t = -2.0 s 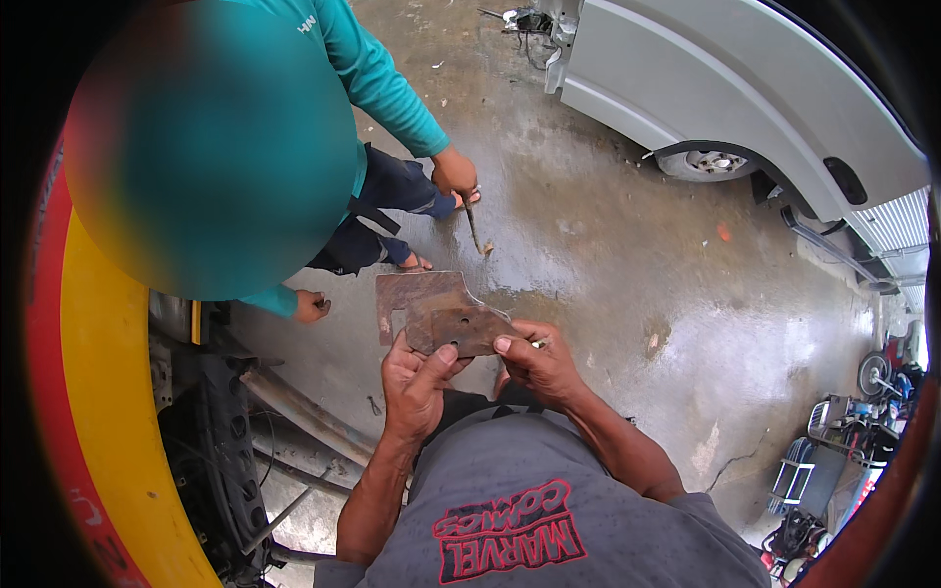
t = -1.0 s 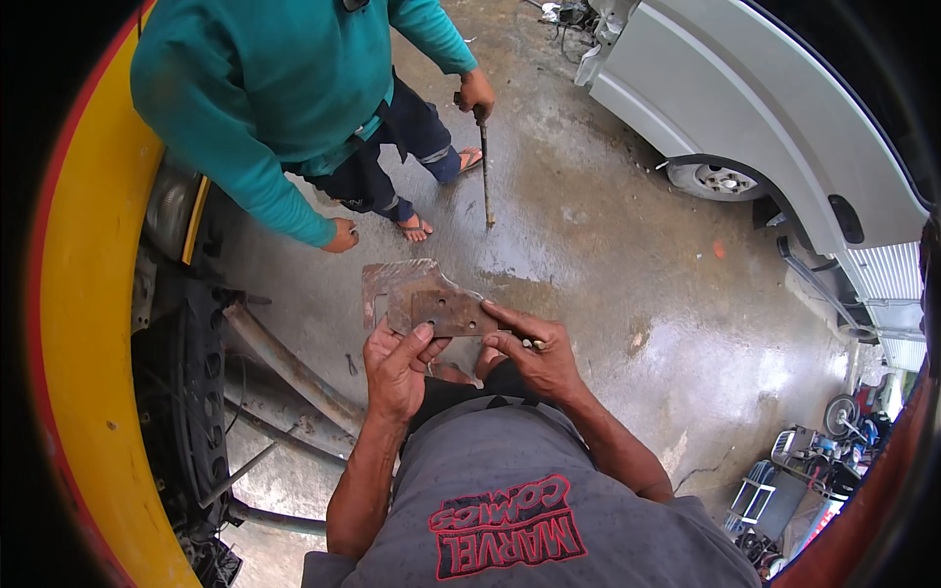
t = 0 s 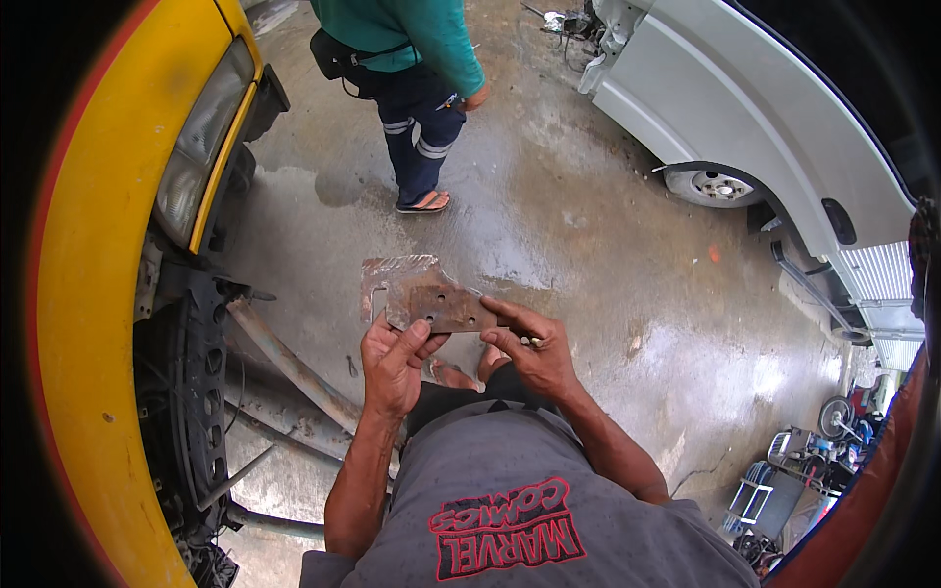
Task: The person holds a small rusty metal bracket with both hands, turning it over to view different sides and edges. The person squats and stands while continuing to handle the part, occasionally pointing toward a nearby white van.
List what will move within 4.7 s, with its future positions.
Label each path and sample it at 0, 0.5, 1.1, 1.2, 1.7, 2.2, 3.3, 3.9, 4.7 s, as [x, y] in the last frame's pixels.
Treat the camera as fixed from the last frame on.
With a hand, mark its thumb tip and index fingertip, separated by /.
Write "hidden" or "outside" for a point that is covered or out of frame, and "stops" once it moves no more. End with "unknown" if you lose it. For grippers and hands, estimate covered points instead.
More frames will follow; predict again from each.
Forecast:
rusty metal bracket plates: [425, 298] [410, 280] [388, 232] [381, 232] [371, 245] [363, 251] stops
small brass pieces: [529, 343] [517, 320] [491, 252] [482, 251] hidden hidden [403, 298] stops
left hand: [421, 322]/[422, 295] [408, 304]/[409, 277] [389, 248]/[384, 233] [381, 246]/[376, 233] [372, 251]/[370, 245] [365, 257]/[362, 253] [366, 260]/[366, 252] [365, 262]/[362, 254] [358, 269]/[358, 258]
right hand: [485, 338]/[484, 304] [472, 319]/[474, 281] [465, 260]/[461, 256] [465, 261]/[466, 262] [431, 283]/[425, 282] [407, 306]/[404, 306] [394, 253]/[387, 240] stops

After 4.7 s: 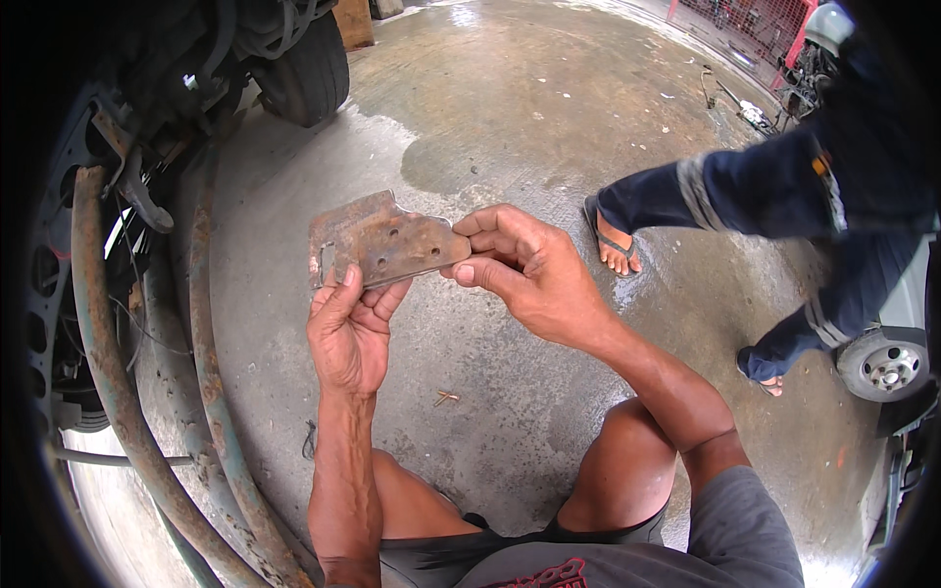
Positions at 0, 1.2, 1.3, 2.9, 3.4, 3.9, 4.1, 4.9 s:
rusty metal bracket plates: [381, 243] [378, 248] [377, 247] [376, 240] [379, 236] [377, 240] [385, 243] [405, 252]
left hand: [345, 270]/[366, 240] [357, 275]/[371, 242] [358, 274]/[371, 240] [360, 266]/[368, 234] [362, 263]/[371, 233] [360, 260]/[373, 233] [366, 265]/[378, 236] [387, 272]/[402, 241]
right hand: [460, 270]/[457, 236] [464, 267]/[464, 238] [465, 266]/[465, 238] [463, 260]/[462, 228] [461, 260]/[462, 226] [475, 243]/[461, 211] [485, 210]/[455, 235] [457, 256]/[464, 279]

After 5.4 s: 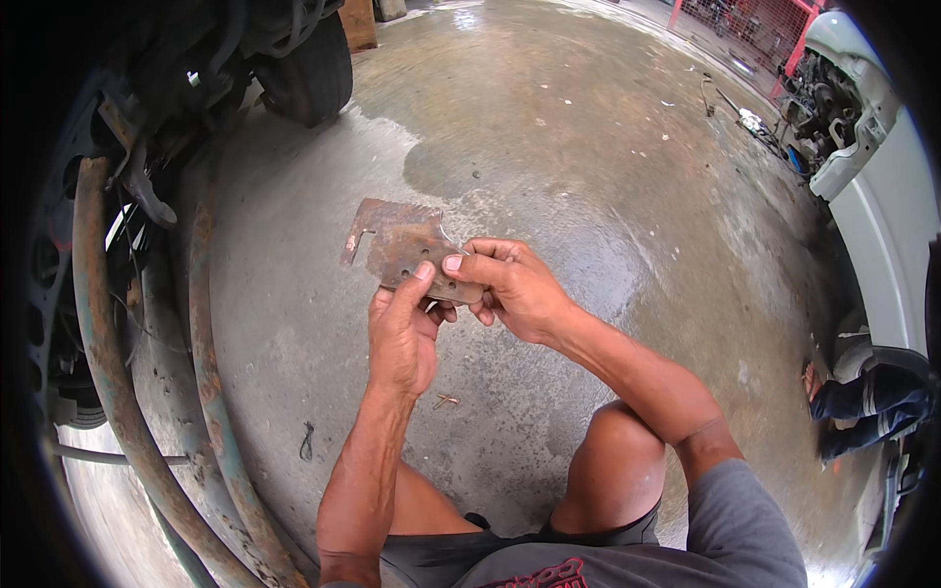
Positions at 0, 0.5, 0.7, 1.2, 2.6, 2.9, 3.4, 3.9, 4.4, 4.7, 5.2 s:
rusty metal bracket plates: [409, 250] [435, 268] [446, 276] [436, 316] [439, 315] [440, 315] [448, 307] [433, 313] [433, 316] [435, 319] [444, 320]
left hand: [426, 267]/[443, 266] [428, 288]/[440, 261] [434, 292]/[432, 265] [433, 294]/[433, 290] [439, 297]/[437, 297] [442, 299]/[439, 305] [448, 306]/[441, 306] [430, 290]/[432, 288] stops
right hand: [451, 259]/[460, 279] [457, 256]/[464, 276] [463, 240]/[467, 281] [494, 224]/[502, 263] [480, 237]/[488, 269] [477, 238]/[486, 270] [477, 239]/[485, 270] [482, 234]/[487, 263] [476, 241]/[488, 269] [541, 546]/[516, 527] outside/[488, 586]

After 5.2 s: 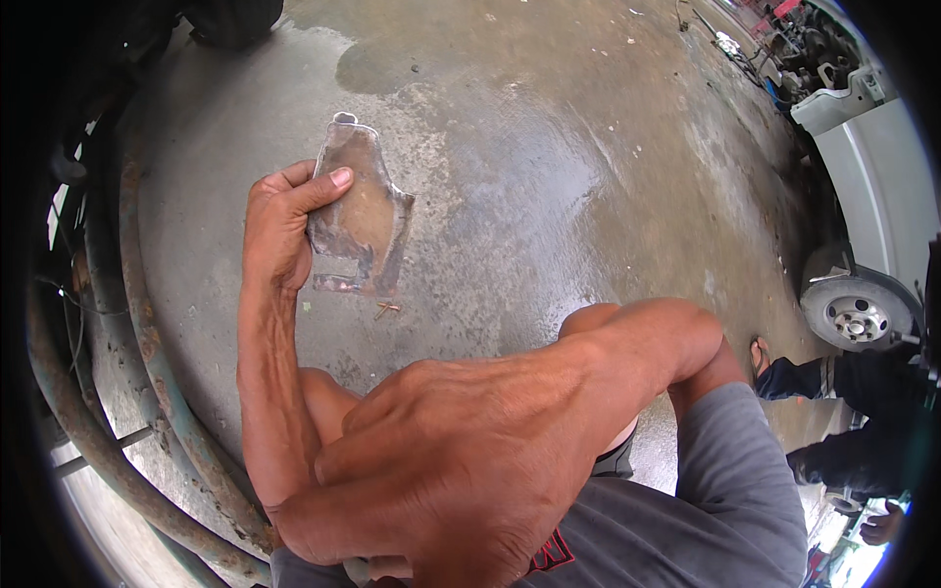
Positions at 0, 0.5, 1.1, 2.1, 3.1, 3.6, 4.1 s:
rusty metal bracket plates: [360, 209] [362, 210] [363, 211] [371, 210] [382, 232] [378, 235] [368, 162]
left hand: [348, 171]/[353, 171] [349, 171]/[355, 170] [355, 177]/[359, 175] [375, 188]/[370, 191] [387, 216]/[387, 208] [382, 218]/[385, 209] [275, 142]/[274, 154]
right hand: outside/[407, 567] outside [406, 516]/[384, 478] [388, 170]/[392, 133] [392, 203]/[395, 184] [383, 198]/[387, 189] [400, 122]/[407, 114]

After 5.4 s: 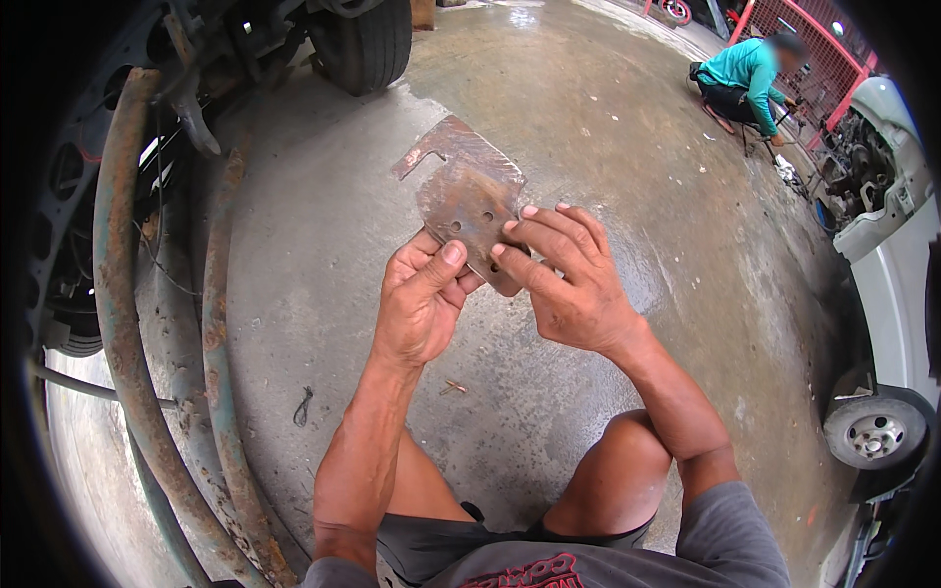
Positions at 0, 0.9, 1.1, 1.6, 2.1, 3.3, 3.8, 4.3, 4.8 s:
left hand: [450, 242]/[480, 225] [455, 245]/[477, 215] [458, 245]/[479, 211] [461, 249]/[481, 214] [461, 251]/[482, 217] [459, 250]/[479, 215] [464, 251]/[480, 216] [483, 252]/[486, 224] [477, 249]/[483, 229]
right hand: [527, 271]/[503, 251] [500, 292]/[522, 212] [501, 291]/[522, 213] [507, 288]/[524, 213] [510, 288]/[524, 213] [510, 286]/[523, 213] [512, 284]/[524, 213] [508, 285]/[523, 218] [501, 290]/[515, 217]

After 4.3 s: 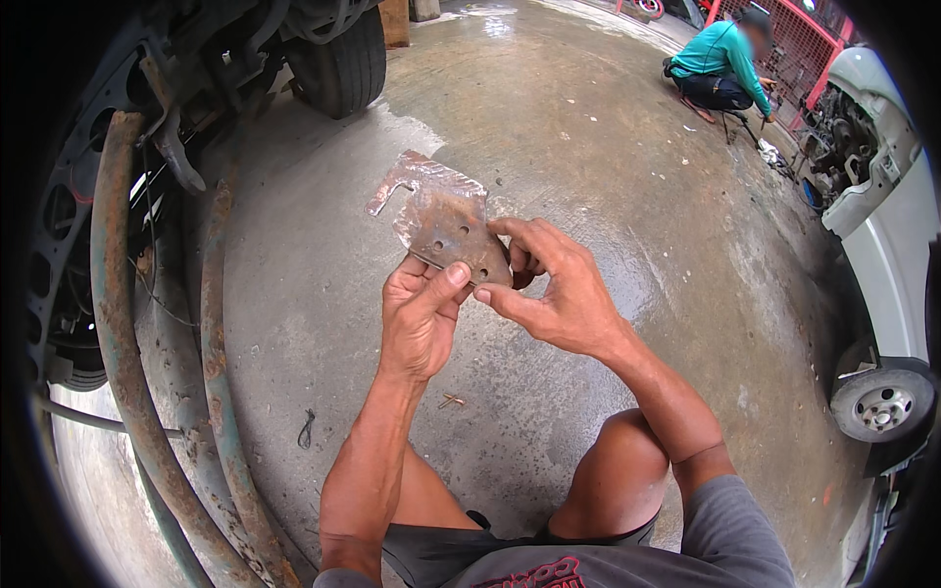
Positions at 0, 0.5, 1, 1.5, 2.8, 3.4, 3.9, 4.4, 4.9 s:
rusty metal bracket plates: [444, 216] [436, 216] [429, 216] [426, 217] [382, 234] [412, 239] [401, 239] [424, 244] [439, 247]
left hand: [457, 267]/[460, 239] [452, 265]/[457, 245] [444, 265]/[447, 238] [442, 262]/[446, 237] [398, 259]/[397, 248] [436, 272]/[436, 247] [428, 270]/[427, 252] [439, 273]/[439, 253] [440, 284]/[440, 267]
right hand: [485, 297]/[495, 230] [480, 302]/[487, 230] [481, 310]/[485, 230] [481, 302]/[491, 247] [494, 350]/[496, 333] [460, 402]/[453, 384] [440, 395]/[433, 376] [423, 326]/[421, 331] [408, 348]/[401, 337]

